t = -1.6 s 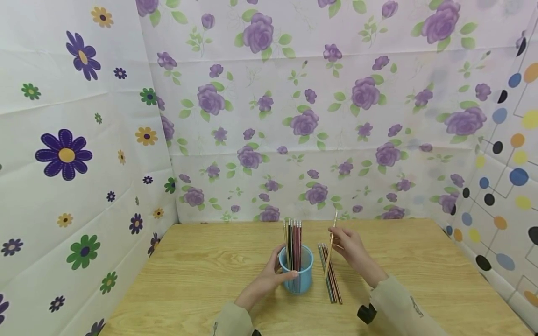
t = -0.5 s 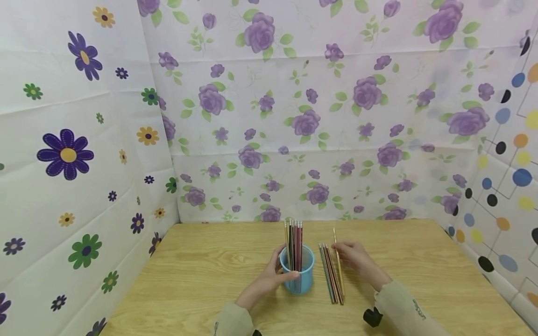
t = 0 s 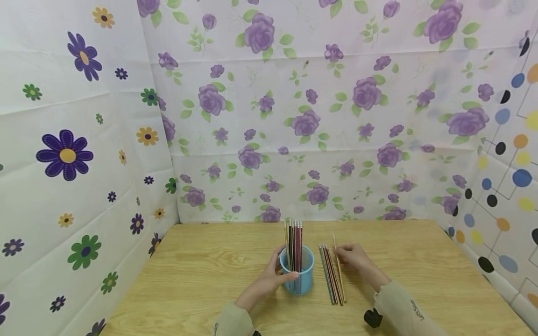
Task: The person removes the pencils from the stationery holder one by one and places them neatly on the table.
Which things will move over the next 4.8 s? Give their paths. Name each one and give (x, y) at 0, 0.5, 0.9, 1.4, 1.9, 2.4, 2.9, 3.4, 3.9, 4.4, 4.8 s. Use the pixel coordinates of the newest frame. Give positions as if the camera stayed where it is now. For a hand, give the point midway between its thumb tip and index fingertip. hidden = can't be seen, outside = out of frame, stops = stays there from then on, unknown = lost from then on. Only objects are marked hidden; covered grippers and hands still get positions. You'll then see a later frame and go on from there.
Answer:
right hand: (331, 248) (332, 254) (331, 255) (329, 249) (320, 242) (312, 237) (303, 235) (297, 237) (296, 238) (299, 237) (302, 231)

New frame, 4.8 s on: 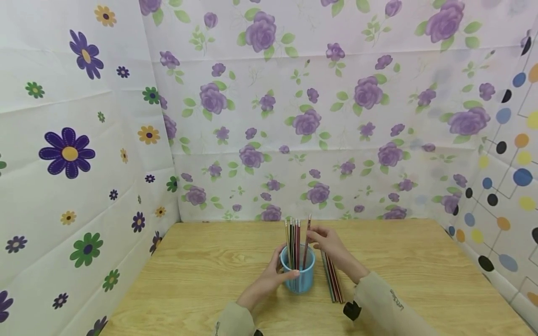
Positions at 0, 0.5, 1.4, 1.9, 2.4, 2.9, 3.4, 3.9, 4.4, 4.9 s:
pinkish-red pencil: (306, 247) (308, 243) (317, 238) (323, 233) (327, 234) (331, 240) (334, 246) (337, 251) (338, 256) (339, 262)
right hand: (302, 230) (307, 225) (318, 218) (324, 215) (328, 216) (330, 222) (332, 228) (333, 233) (333, 236) (331, 242)

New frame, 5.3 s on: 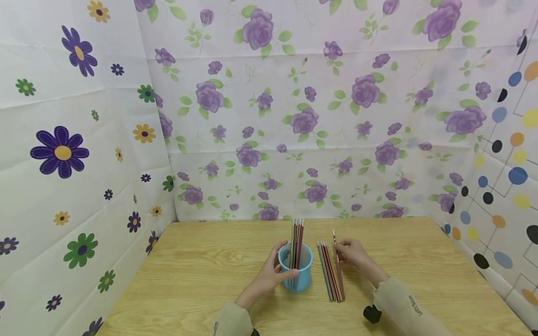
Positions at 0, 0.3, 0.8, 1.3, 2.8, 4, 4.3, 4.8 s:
right hand: (330, 245) (330, 247) (331, 250) (331, 252) (326, 243) (304, 235) (299, 236) (296, 235)

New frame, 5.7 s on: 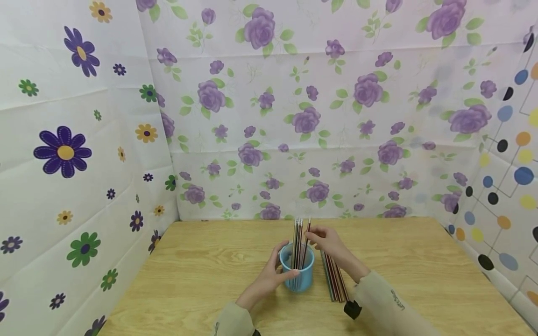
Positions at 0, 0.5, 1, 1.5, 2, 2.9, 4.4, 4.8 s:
brown striped pencil: (305, 249) (307, 247) (308, 244) (312, 241) (316, 237) (328, 229) (334, 246) (336, 247)
right hand: (301, 231) (304, 228) (307, 225) (311, 221) (316, 216) (329, 211) (332, 226) (334, 227)

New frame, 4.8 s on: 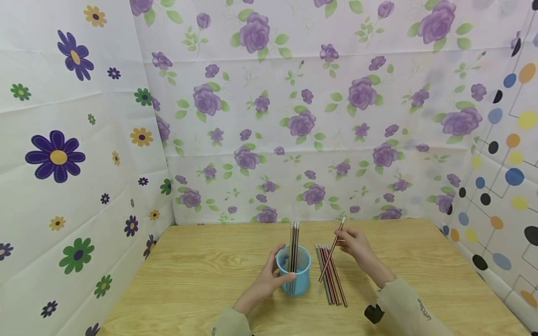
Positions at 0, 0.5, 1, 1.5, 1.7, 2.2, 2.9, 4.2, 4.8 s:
brown striped pencil: (332, 249) (335, 253) (341, 260) (341, 266) (342, 268) (342, 271) stops
right hand: (331, 229) (332, 234) (334, 236) (332, 244) (331, 247) (331, 251) (332, 251) (327, 240) (312, 237)

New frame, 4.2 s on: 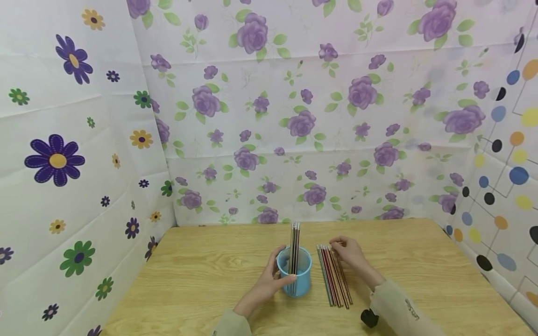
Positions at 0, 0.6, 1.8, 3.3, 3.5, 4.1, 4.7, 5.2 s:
dark red striped pencil: hidden hidden (297, 255) (309, 246) (310, 246) (314, 242) (320, 236) (329, 235)
right hand: (328, 240) (313, 238) (292, 238) (307, 228) (310, 226) (313, 221) (321, 216) (328, 214)

